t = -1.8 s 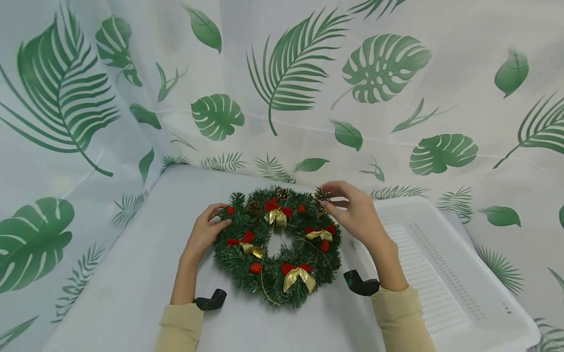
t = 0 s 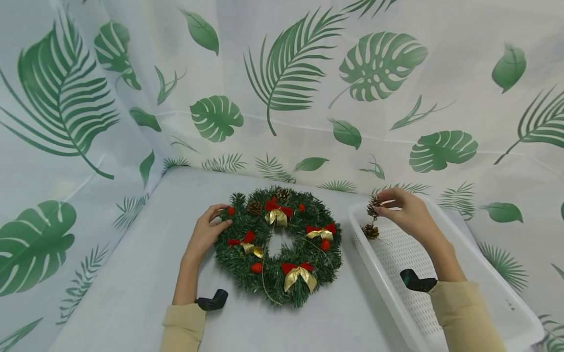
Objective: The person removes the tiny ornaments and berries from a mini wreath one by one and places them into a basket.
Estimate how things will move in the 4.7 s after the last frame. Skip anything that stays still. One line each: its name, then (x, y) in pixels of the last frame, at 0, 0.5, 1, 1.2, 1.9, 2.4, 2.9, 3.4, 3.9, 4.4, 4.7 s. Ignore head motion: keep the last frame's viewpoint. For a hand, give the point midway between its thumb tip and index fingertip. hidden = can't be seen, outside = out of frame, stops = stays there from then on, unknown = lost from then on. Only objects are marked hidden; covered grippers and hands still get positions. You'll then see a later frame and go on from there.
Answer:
small pine cone: (374, 207) (384, 217) (386, 224) (386, 226) (384, 229) stops
right hand: (385, 203) (392, 213) (394, 220) (394, 222) (392, 224) (392, 227) (393, 227) (394, 218) (382, 205) (362, 196) (350, 194)

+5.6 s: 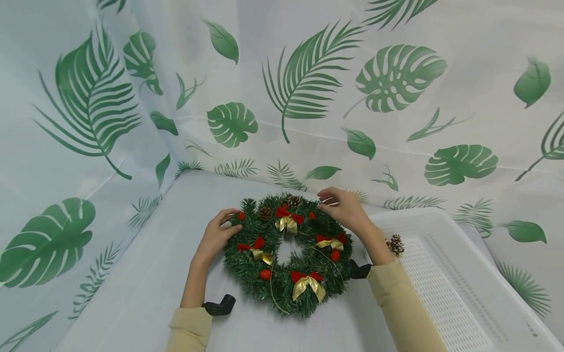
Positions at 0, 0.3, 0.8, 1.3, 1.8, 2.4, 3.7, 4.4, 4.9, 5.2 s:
small pine cone: (293, 202) (293, 202) (293, 202) (295, 201) (299, 200) (304, 198) (318, 199) (331, 200) (342, 200) (349, 201)
right hand: (328, 201) (321, 200) (307, 199) (304, 199) (300, 200) (304, 198) (324, 197) (338, 199) (351, 198) (359, 199)

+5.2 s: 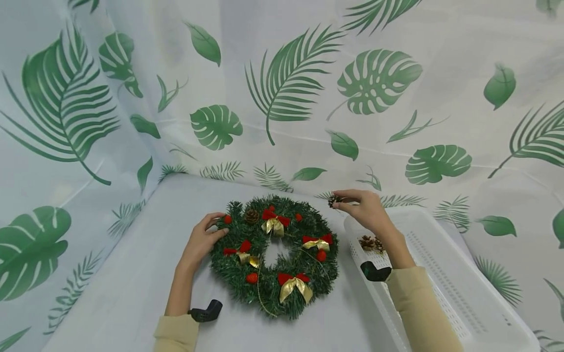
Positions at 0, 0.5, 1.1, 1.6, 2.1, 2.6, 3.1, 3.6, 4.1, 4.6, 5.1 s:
small pine cone: (334, 201) (348, 204) (369, 211) (386, 223) (394, 233) (393, 238) (388, 240) (388, 240) stops
right hand: (343, 199) (357, 202) (380, 209) (396, 221) (403, 230) (405, 235) (400, 236) (400, 236) (406, 233) (400, 219) (382, 213)

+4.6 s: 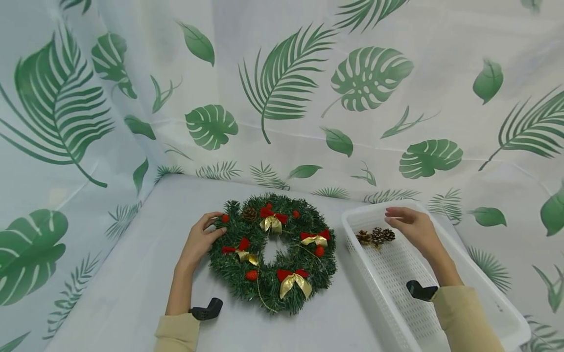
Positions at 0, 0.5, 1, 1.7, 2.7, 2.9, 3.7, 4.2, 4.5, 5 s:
right hand: (395, 213) (377, 208) (354, 202) (320, 203) (286, 205) (280, 205) (264, 209) (257, 212) stops

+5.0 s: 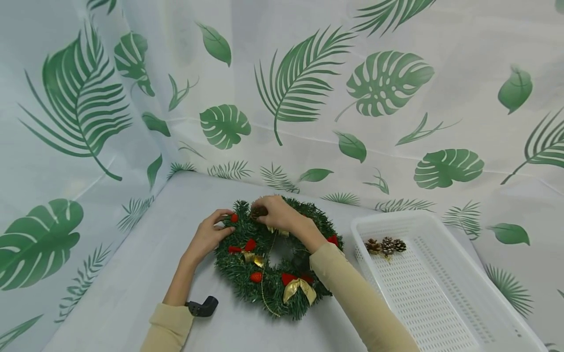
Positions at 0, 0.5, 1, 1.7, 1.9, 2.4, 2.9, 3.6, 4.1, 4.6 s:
small pine cone: (259, 210) (264, 207) (273, 202) (287, 198) (290, 200) (302, 201) (318, 205) (344, 207) (368, 211) (382, 217)
right hand: (263, 214) (268, 211) (275, 205) (292, 200) (294, 202) (305, 202) (324, 205) (351, 208) (377, 211) (391, 216)

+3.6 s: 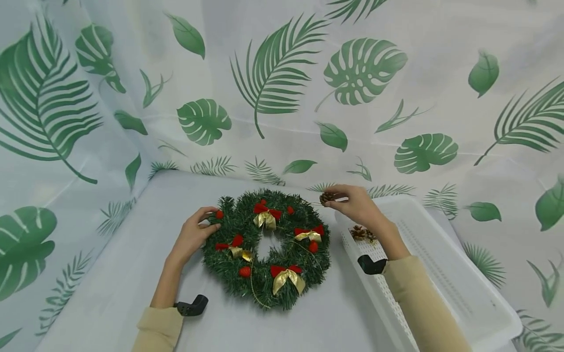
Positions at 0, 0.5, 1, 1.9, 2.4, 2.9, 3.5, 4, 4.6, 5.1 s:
small pine cone: (328, 198) (352, 200) (365, 204) (385, 213) (392, 216) (397, 223) (400, 229) (398, 233) stops
right hand: (334, 198) (360, 200) (374, 203) (394, 211) (400, 214) (405, 223) (406, 229) stops

